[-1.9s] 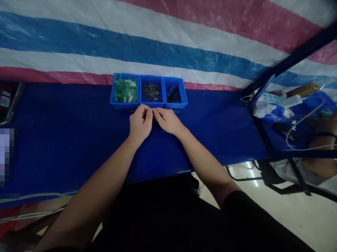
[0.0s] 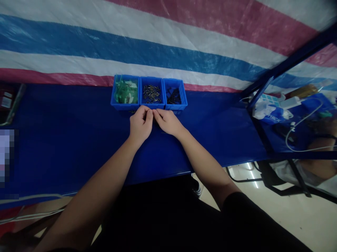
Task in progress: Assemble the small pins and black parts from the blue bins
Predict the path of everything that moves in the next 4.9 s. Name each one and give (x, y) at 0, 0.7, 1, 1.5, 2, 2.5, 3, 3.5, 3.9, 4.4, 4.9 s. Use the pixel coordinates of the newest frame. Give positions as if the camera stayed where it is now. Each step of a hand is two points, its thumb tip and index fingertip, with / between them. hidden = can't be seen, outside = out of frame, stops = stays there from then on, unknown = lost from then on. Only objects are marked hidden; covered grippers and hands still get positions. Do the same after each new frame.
right hand: (152, 112)/(156, 121) (152, 111)/(156, 121) (152, 112)/(156, 121) (152, 112)/(156, 121) (152, 112)/(156, 121) (153, 112)/(156, 121) (153, 111)/(156, 120) (154, 112)/(154, 118) (154, 112)/(153, 117) (153, 122)/(150, 121) (152, 118)/(150, 119)

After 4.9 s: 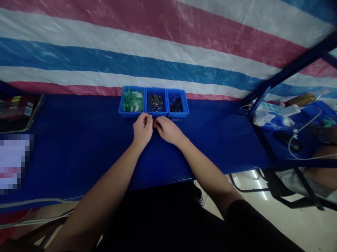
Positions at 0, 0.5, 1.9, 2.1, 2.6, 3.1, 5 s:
left hand: (151, 115)/(151, 121) (157, 118)/(157, 121) (157, 117)/(156, 124) (155, 115)/(154, 127) (159, 120)/(158, 117) (154, 116)/(155, 124) (154, 118)/(156, 122)
right hand: (156, 125)/(154, 126) (158, 113)/(160, 115) (159, 116)/(160, 125) (157, 119)/(155, 118) (159, 115)/(159, 115) (159, 114)/(159, 122) unknown

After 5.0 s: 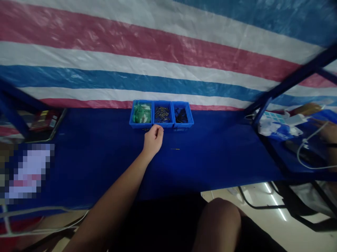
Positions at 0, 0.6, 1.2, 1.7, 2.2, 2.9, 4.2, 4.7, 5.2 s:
small metal pin: (175, 149) hidden hidden (161, 126) (161, 126) (162, 124) stops

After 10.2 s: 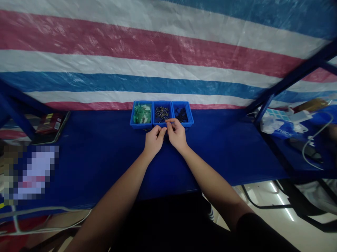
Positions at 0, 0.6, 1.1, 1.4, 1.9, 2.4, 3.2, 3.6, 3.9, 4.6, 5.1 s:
left hand: (166, 128)/(162, 136) (167, 130)/(166, 131) (166, 129)/(164, 134) (167, 130)/(166, 128) (166, 129)/(165, 130) (166, 129)/(164, 134) (166, 130)/(165, 130) (165, 129)/(165, 131) (165, 129)/(164, 132) (165, 128)/(163, 135) (165, 128)/(163, 136)

